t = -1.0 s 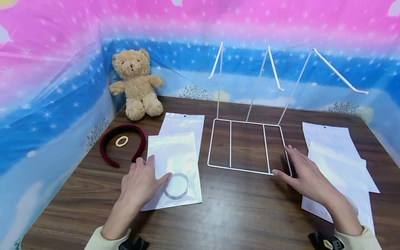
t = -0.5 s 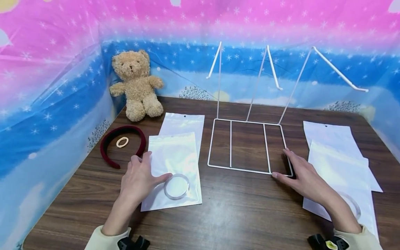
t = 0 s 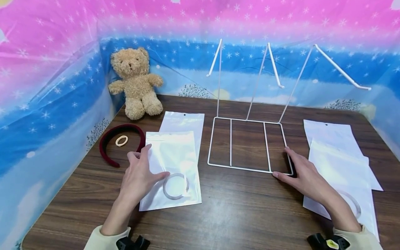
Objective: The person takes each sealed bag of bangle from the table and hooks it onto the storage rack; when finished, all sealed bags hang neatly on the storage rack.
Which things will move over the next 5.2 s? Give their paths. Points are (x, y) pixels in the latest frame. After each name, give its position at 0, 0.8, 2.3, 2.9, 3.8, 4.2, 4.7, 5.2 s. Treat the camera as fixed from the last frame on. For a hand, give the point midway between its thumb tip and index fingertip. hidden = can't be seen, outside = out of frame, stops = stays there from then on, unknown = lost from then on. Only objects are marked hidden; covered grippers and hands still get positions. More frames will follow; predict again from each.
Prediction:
white sealed bag with gray bangle: (171, 169) (184, 159) (203, 121) (206, 116) (218, 82) (218, 80) (219, 76) (217, 77)
left hand: (157, 157) (168, 149) (175, 114) (178, 108) (196, 75) (197, 76) (198, 79) (185, 91)

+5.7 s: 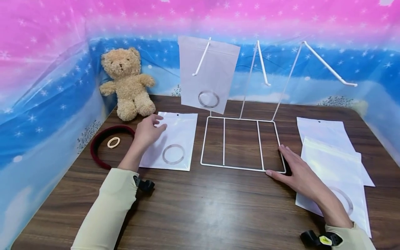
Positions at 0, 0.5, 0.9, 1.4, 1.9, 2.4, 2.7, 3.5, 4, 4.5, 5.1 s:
white sealed bag with gray bangle: (172, 140) (171, 139) (170, 139) (168, 139) (161, 134) (151, 123) (142, 128) (265, 134) (270, 126) (266, 124) (271, 121)
left hand: (162, 121) (162, 129) (162, 126) (158, 124) (152, 118) (148, 105) (146, 111) (224, 120) (226, 112) (226, 107) (229, 106)

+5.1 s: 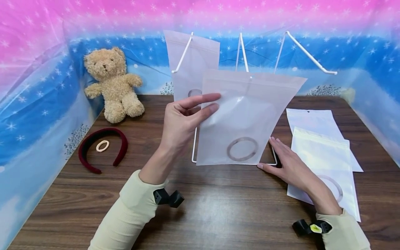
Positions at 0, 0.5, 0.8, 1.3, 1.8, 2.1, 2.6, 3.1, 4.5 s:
white sealed bag with gray bangle: (242, 118) (239, 122) (234, 122) (232, 122) (234, 98) (233, 83) (232, 74) (238, 74) (231, 70)
left hand: (212, 103) (210, 105) (208, 104) (207, 103) (211, 84) (213, 66) (214, 62) (217, 72) (197, 144)

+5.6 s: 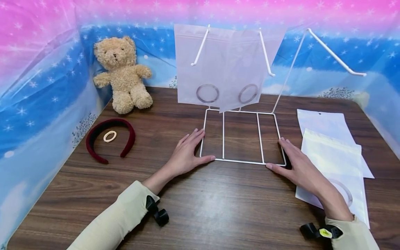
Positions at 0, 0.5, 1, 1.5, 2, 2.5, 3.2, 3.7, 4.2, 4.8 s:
white sealed bag with gray bangle: (334, 172) (334, 172) (330, 175) (331, 174) (331, 173) (325, 171) (319, 137) (332, 134) (340, 126) (341, 122)
right hand: (266, 149) (306, 143) (329, 159) (340, 164) (337, 163) (332, 150) (334, 133) (359, 124) (369, 117) (366, 115)

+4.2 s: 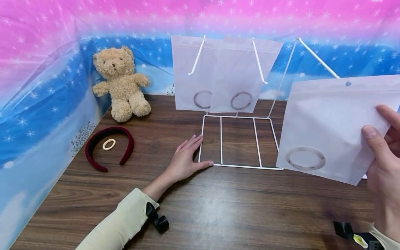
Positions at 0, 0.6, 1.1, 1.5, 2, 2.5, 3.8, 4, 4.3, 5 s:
white sealed bag with gray bangle: (333, 129) (334, 125) (322, 116) (308, 101) (296, 87) (289, 81) (291, 78) stops
white sealed bag with yellow bangle: (365, 177) (365, 177) (365, 177) (365, 177) (365, 177) (365, 177) (365, 177) (365, 177) (365, 177) (307, 138)
right hand: (358, 120) (355, 118) (342, 109) (327, 96) (315, 80) (310, 79) (340, 111) (343, 117) (339, 127) (328, 137)

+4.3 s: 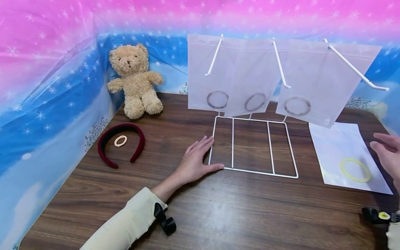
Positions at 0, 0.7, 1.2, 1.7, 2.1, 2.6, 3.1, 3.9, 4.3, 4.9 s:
white sealed bag with yellow bangle: (346, 154) (343, 153) (343, 160) (370, 169) hidden hidden hidden outside hidden hidden
right hand: (363, 136) (350, 147) (350, 147) (361, 138) (381, 142) unknown

